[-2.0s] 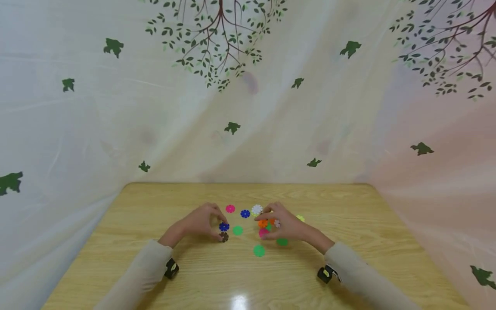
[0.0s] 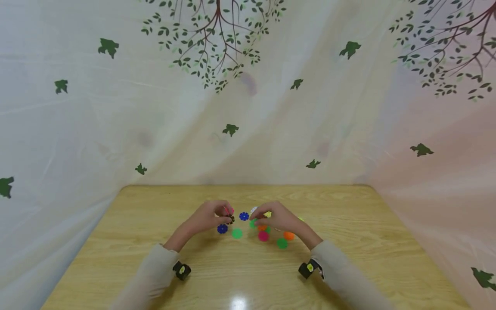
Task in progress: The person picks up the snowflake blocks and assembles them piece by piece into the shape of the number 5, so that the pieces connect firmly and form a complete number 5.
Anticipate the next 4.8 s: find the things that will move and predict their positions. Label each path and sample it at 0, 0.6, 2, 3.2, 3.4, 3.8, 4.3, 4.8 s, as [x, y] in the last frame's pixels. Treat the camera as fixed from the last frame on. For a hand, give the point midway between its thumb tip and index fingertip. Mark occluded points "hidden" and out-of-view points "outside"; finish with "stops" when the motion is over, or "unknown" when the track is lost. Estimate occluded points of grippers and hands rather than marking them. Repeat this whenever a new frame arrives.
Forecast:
brown snowflake block: [230, 220] [240, 197] [249, 192] [249, 194] [248, 194] [249, 195] [243, 196] [239, 195]
green snowflake block: [253, 223] [258, 198] [255, 192] [255, 195] [254, 195] [254, 196] [250, 197] [245, 195]
left hand: [233, 218] [242, 195] [251, 193] [252, 195] [251, 194] [252, 195] [245, 194] [242, 192]
right hand: [253, 223] [258, 197] [258, 193] [258, 196] [257, 196] [257, 197] [256, 201] [271, 227]

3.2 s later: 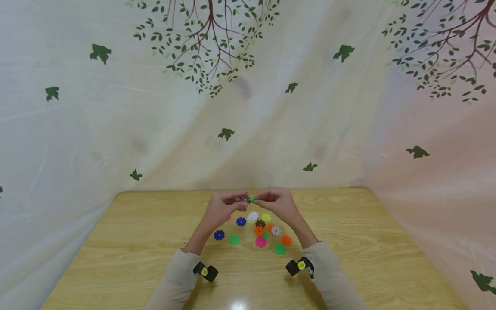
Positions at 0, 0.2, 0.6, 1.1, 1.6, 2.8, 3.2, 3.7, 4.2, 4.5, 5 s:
brown snowflake block: [245, 199] [244, 198] [245, 200] [239, 200] [236, 199] stops
green snowflake block: [251, 200] [250, 199] [250, 201] [246, 201] [242, 199] stops
green snowflake block: [280, 249] [280, 249] [280, 249] [280, 249] [280, 249] [269, 239] [265, 230] [260, 198] [255, 193] [254, 194] [252, 197]
left hand: [249, 199] [248, 198] [248, 199] [241, 199] [238, 197] stops
right hand: [255, 201] [253, 200] [253, 201] [252, 205] [268, 232] [271, 240] [266, 227] [260, 197] [257, 190] [256, 193] [254, 195]

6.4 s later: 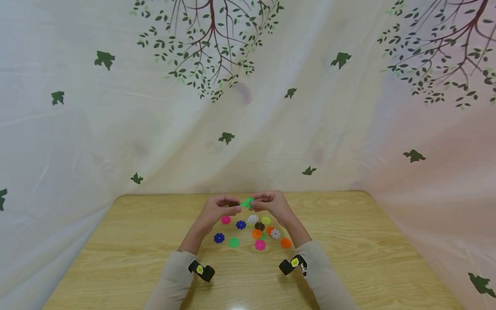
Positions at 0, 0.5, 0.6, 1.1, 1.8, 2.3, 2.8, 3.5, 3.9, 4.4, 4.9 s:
green snowflake block: [250, 203] [249, 204] [249, 204] [247, 204] [244, 203] [239, 200] stops
orange snowflake block: [286, 244] [286, 244] [286, 244] [286, 244] [286, 244] [286, 244] [286, 244] [286, 242] [282, 240] [278, 238] [278, 238]
right hand: [251, 201] [250, 202] [250, 202] [249, 202] [248, 202] [250, 210] [269, 233] [285, 244] [282, 242] [278, 239] [279, 239]

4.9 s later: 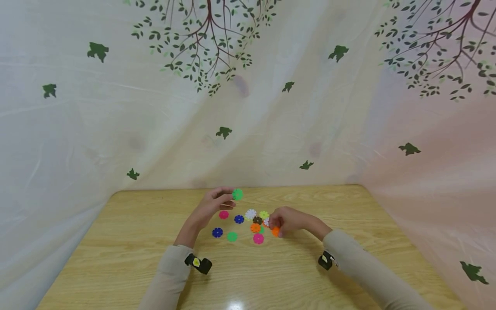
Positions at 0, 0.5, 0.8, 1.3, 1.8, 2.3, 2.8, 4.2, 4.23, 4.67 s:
orange snowflake block: [276, 232] [277, 234] [277, 235] [266, 213] [254, 197] [250, 193] [248, 194] [246, 198] stops
right hand: [277, 233] [277, 236] [276, 232] [267, 212] [257, 198] [252, 194] [250, 195] [247, 201] stops

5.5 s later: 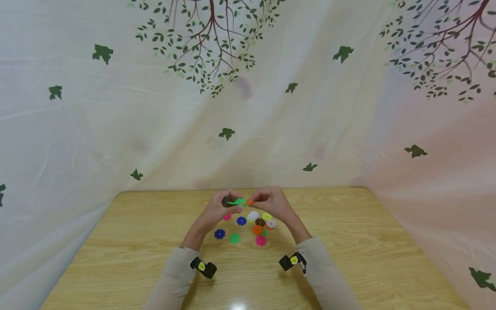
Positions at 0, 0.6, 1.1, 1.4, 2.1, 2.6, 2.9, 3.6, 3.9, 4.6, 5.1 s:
brown snowflake block: [226, 202] [224, 198] [221, 198] [221, 197] [220, 197] [221, 198] [221, 198] [221, 198] [221, 198] [218, 197] [219, 194]
green snowflake block: [233, 203] [232, 198] [230, 199] [229, 198] [229, 198] [229, 199] [230, 198] [229, 199] [230, 198] [227, 197] [228, 194]
green snowflake block: [241, 201] [240, 198] [238, 198] [237, 197] [237, 197] [237, 197] [237, 198] [237, 197] [237, 197] [235, 196] [236, 193]
yellow snowflake block: [296, 225] [296, 225] [296, 225] [296, 225] [296, 226] [296, 224] [295, 224] [289, 219] [285, 217] [265, 194] [258, 190]
left hand: [245, 203] [242, 197] [240, 198] [239, 197] [240, 197] [240, 198] [240, 198] [240, 198] [240, 198] [237, 196] [237, 193]
right hand: [250, 204] [249, 200] [250, 202] [260, 211] [294, 223] [296, 225] [295, 225] [289, 222] [284, 219] [264, 193] [256, 189]

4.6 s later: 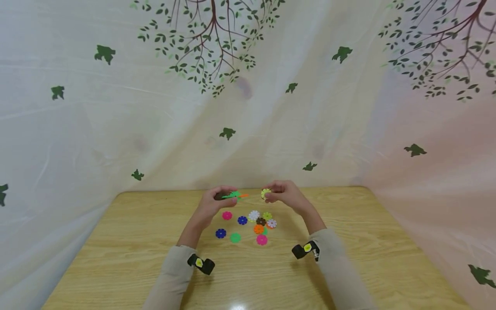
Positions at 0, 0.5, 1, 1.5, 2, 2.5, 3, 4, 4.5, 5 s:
brown snowflake block: [219, 196] [220, 194] [221, 190] [224, 191] [228, 195] stops
yellow snowflake block: [266, 194] [259, 189] stops
left hand: [238, 195] [238, 193] [239, 189] [242, 191] [246, 197] stops
right hand: [265, 192] [257, 188] [256, 186] [255, 189] stops

